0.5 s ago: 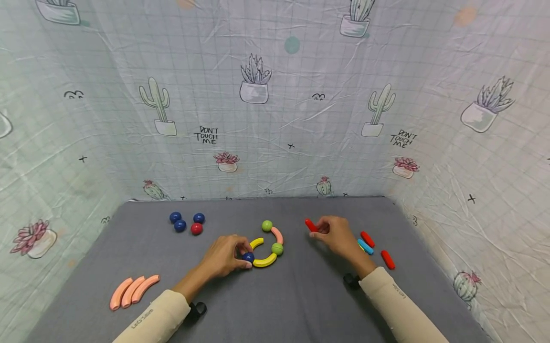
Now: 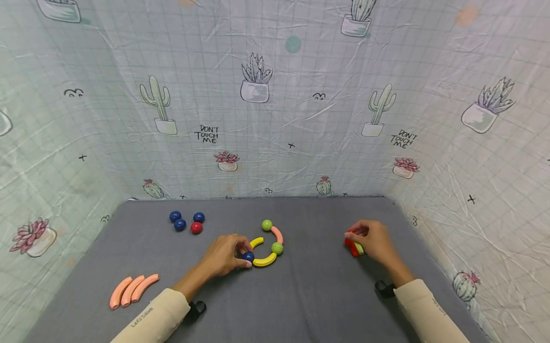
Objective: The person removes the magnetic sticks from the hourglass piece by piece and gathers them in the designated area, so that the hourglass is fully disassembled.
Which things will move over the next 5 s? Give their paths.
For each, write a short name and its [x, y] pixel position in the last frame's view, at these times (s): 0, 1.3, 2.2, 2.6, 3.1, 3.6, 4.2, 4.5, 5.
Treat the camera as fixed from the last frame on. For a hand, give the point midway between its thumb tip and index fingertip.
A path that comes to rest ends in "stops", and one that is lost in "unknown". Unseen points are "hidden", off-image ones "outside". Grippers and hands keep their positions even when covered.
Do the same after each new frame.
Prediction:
red straight stick: [352, 233] hidden [379, 243] stops
blue ball: [248, 257] [248, 257] [248, 257] [246, 259] [244, 256] [226, 237] [187, 215] [185, 214] [187, 219]
green ball: [266, 225] [266, 225] [267, 225] [267, 225] [269, 225] [271, 226] [277, 227] stops
left hand: [250, 260] [250, 260] [250, 260] [249, 260] [247, 258] [229, 237] [188, 214] stops
right hand: [347, 235] [352, 230] [266, 257] [264, 261] [264, 259] stops

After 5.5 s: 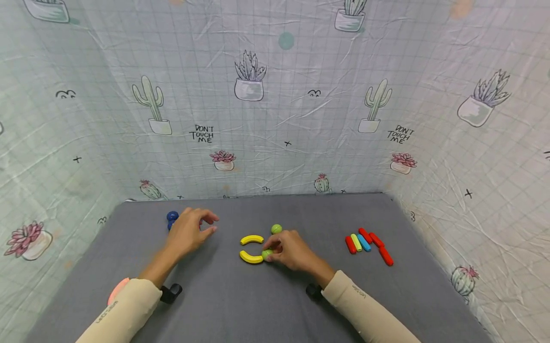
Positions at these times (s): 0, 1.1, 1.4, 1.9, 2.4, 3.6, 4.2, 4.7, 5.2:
yellow curved stick: [251, 259] [251, 265] [234, 260] [178, 269] [162, 275] [159, 281] stops
green ball: [267, 254] [267, 255] [267, 255] [267, 255] [265, 255] [256, 256] [249, 251] [208, 232] [181, 231]
left hand: [215, 226] [254, 266] [236, 262] [183, 271] [168, 273] [261, 258] [253, 253] [211, 233] [183, 232]

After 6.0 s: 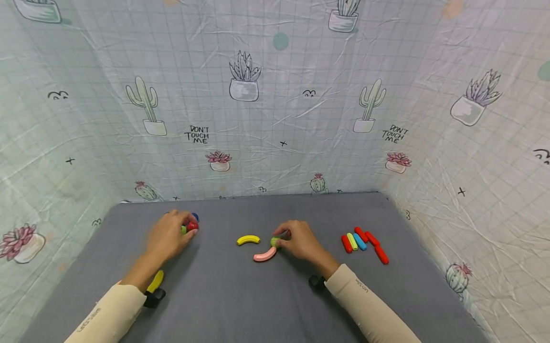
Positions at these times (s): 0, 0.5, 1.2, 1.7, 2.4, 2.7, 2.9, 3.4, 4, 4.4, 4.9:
yellow curved stick: [248, 238] [248, 238] [248, 238] [248, 238] [248, 238] [248, 238] [249, 239] [243, 248] [190, 277] [188, 278] hidden
green ball: [275, 242] [270, 245] [267, 248] [267, 248] [266, 248] [267, 249] [266, 249] [266, 249] [265, 250] [266, 251] [241, 244]
pink curved stick: [266, 255] [260, 258] [252, 262] [191, 263] [176, 269] [170, 271] stops
left hand: [193, 228] [249, 253] [254, 263] [197, 265] [200, 254] [230, 243] [242, 240] [238, 252] [190, 280] [185, 279] [218, 280]
right hand: [272, 241] [267, 245] [263, 247] [263, 248] [262, 248] [263, 248] [262, 248] [262, 248] [261, 250] [261, 252] [236, 246]

